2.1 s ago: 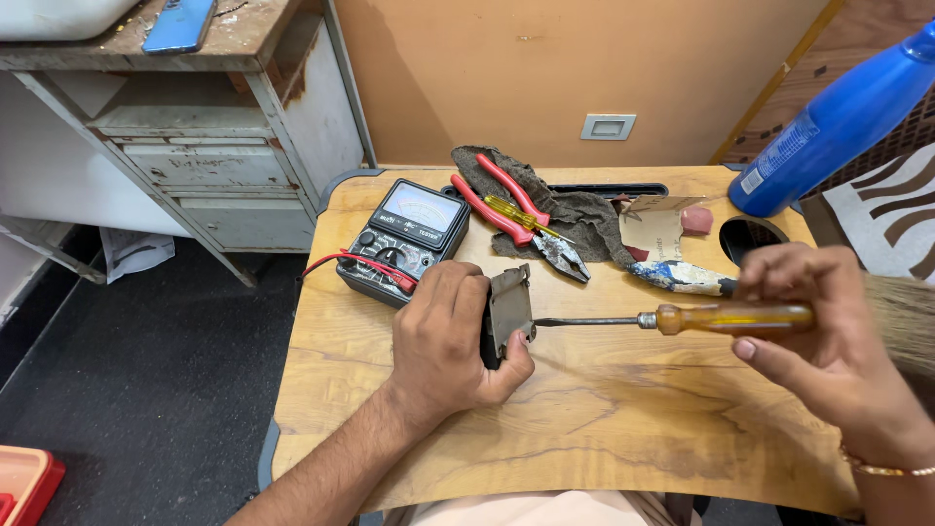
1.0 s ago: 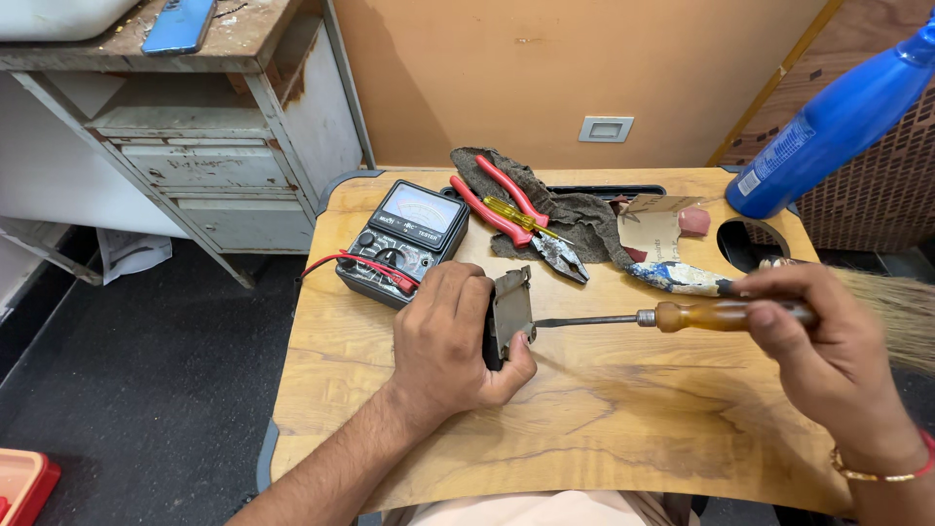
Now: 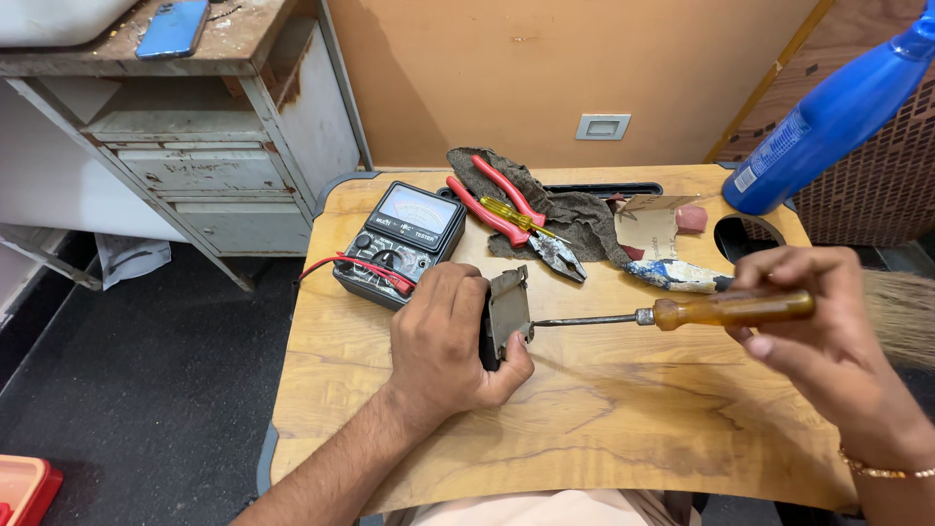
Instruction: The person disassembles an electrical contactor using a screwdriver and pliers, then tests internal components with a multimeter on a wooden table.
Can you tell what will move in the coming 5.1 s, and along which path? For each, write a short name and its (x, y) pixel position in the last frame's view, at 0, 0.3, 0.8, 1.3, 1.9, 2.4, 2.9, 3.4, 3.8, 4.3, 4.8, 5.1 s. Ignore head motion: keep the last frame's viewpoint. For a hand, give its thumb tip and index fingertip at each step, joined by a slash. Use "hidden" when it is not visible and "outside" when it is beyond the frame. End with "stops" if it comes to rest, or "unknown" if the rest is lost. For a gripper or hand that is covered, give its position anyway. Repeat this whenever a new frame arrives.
large amber-handled screwdriver: (672, 314) (663, 305) (664, 307) (594, 379) (578, 426) (575, 417) stops
yellow tester screwdriver: (519, 221) (519, 221) (519, 221) (519, 221) (519, 221) (517, 218) (610, 207) (600, 300) (609, 298) (614, 305) stops
right hand: (754, 319)/(781, 283) (750, 312)/(771, 277) (754, 309)/(761, 270) (640, 363)/(632, 341) (608, 438)/(566, 401) (537, 234)/(560, 236) (607, 252)/(602, 245) (597, 303)/(578, 304) (609, 293)/(590, 298) (608, 297)/(618, 299) stops

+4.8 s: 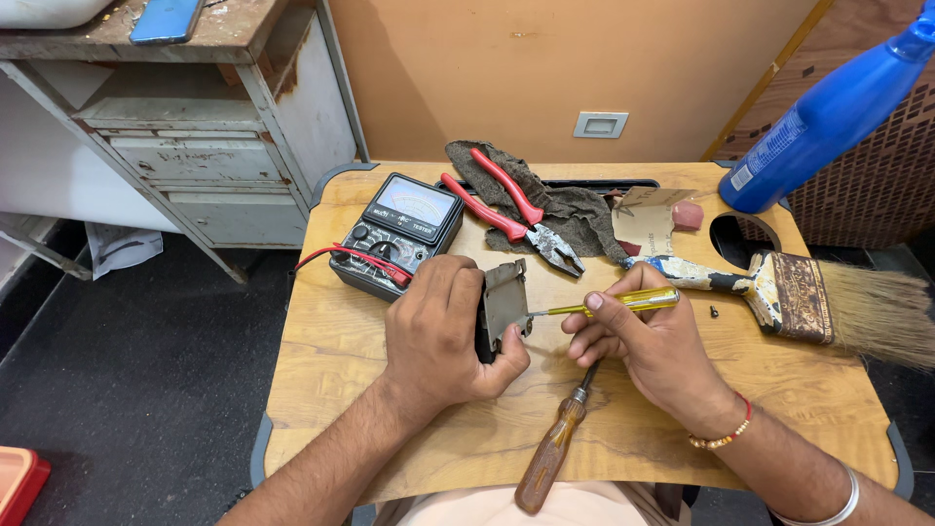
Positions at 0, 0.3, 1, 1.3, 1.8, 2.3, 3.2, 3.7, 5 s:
right hand: (600, 299)/(610, 299) (605, 299)/(616, 299) (599, 322)/(605, 309) (643, 283)/(624, 306) (616, 327)/(625, 315) (622, 318)/(637, 287) (627, 321)/(614, 287) (632, 322)/(633, 292) (628, 319)/(615, 284)

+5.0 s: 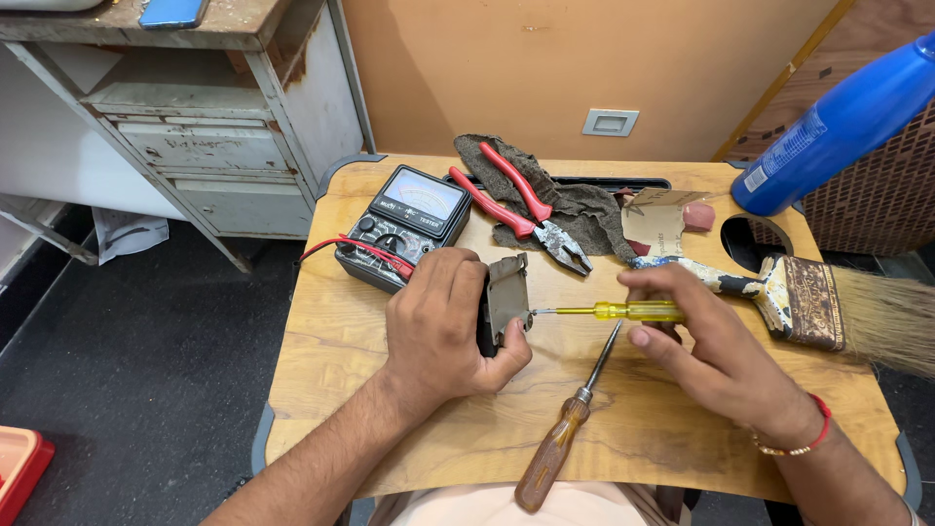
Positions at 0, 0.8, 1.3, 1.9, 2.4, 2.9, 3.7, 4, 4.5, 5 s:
yellow tester screwdriver: (611, 310) (616, 314) (632, 310) (610, 329) (748, 299) (738, 276) (607, 277) (605, 280) (606, 289) (590, 286)
small dark screw: (532, 313) (534, 316) (534, 361) (534, 361) (534, 361) (534, 361) hidden hidden hidden hidden
left hand: (512, 323)/(481, 278) (513, 323)/(482, 277) (513, 323)/(479, 282) (513, 322)/(481, 278) (511, 319)/(479, 274) (500, 318)/(471, 271) (496, 321)/(469, 271) (500, 321)/(475, 276) (512, 328)/(490, 281) (518, 334)/(501, 282)
right hand: (638, 319)/(626, 283) (641, 329)/(641, 304) (607, 332)/(604, 315) (611, 346)/(591, 316) (738, 313)/(736, 301) (740, 253)/(741, 257) (614, 283)/(614, 268) (611, 291)/(623, 271) (603, 297)/(613, 282) (603, 287)/(590, 290)

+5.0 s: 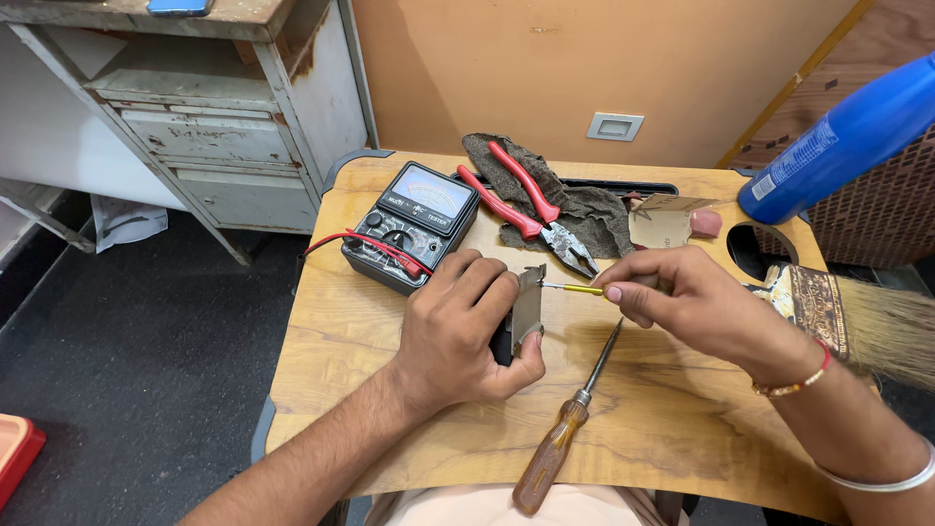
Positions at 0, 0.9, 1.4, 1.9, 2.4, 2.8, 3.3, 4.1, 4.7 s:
yellow tester screwdriver: (598, 291) (587, 295) (584, 293) (579, 295) (597, 298) (608, 289) (576, 286) (597, 273) (604, 303)
left hand: (526, 337)/(511, 285) (535, 345)/(519, 297) (529, 340)/(511, 294) (527, 339)/(509, 296) (530, 336)/(511, 296) (531, 332)/(512, 291) (533, 336)/(520, 287) (534, 331)/(514, 288) (541, 325)/(520, 284)
right hand: (610, 292)/(597, 295) (598, 298)/(601, 322) (599, 313)/(612, 301) (603, 317)/(607, 301) (620, 298)/(610, 279) (587, 292)/(600, 291) (594, 299)/(610, 299) (604, 292)/(589, 286) (614, 300)/(584, 298)

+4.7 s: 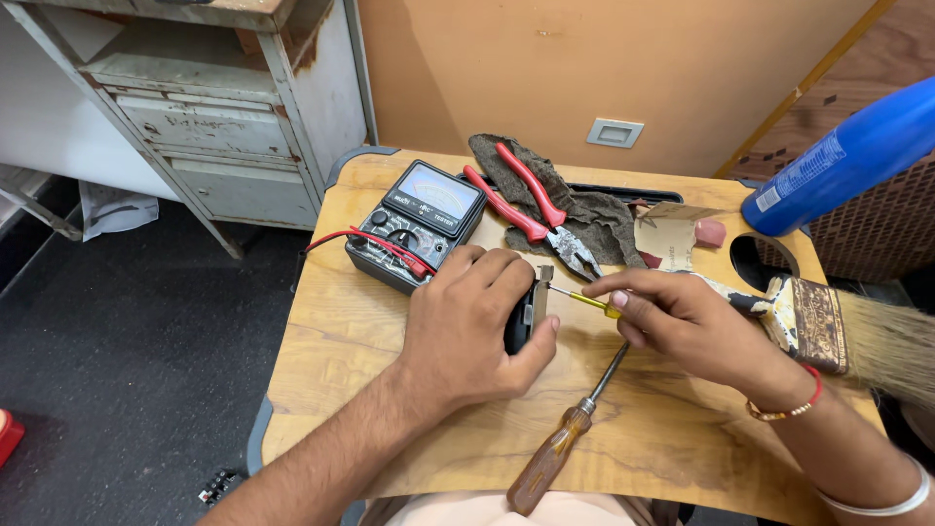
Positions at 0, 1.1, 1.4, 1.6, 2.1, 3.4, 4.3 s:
yellow tester screwdriver: (608, 307) (600, 300) (598, 305) (607, 318) (583, 301) (613, 317) (603, 326)
left hand: (548, 327)/(527, 285) (530, 316)/(520, 292) (532, 318)/(521, 293) (535, 325)/(526, 294) (537, 328)/(521, 301) stops
right hand: (618, 304)/(587, 301) (616, 306)/(595, 295) (608, 306)/(586, 305) (601, 308)/(581, 337) (604, 322)/(613, 312) (635, 348)/(578, 294) (595, 337)/(572, 298)

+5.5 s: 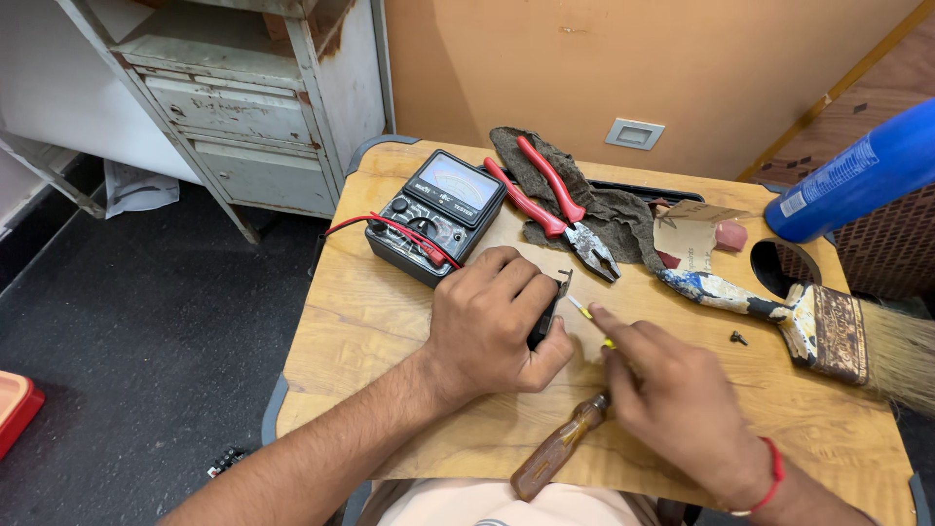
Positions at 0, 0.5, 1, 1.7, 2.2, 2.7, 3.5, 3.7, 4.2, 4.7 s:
yellow tester screwdriver: (606, 338) (618, 330) (619, 327) (621, 322) (608, 308) (602, 304) (629, 310) (624, 311) (592, 303) (591, 293)
right hand: (610, 356)/(592, 312) (616, 344)/(591, 300) (618, 341)/(594, 299) (628, 340)/(592, 295) (611, 324)/(592, 297) (604, 316)/(588, 308) (640, 309)/(610, 291) (632, 306)/(604, 307) (616, 311)/(604, 288) (637, 312)/(605, 277)

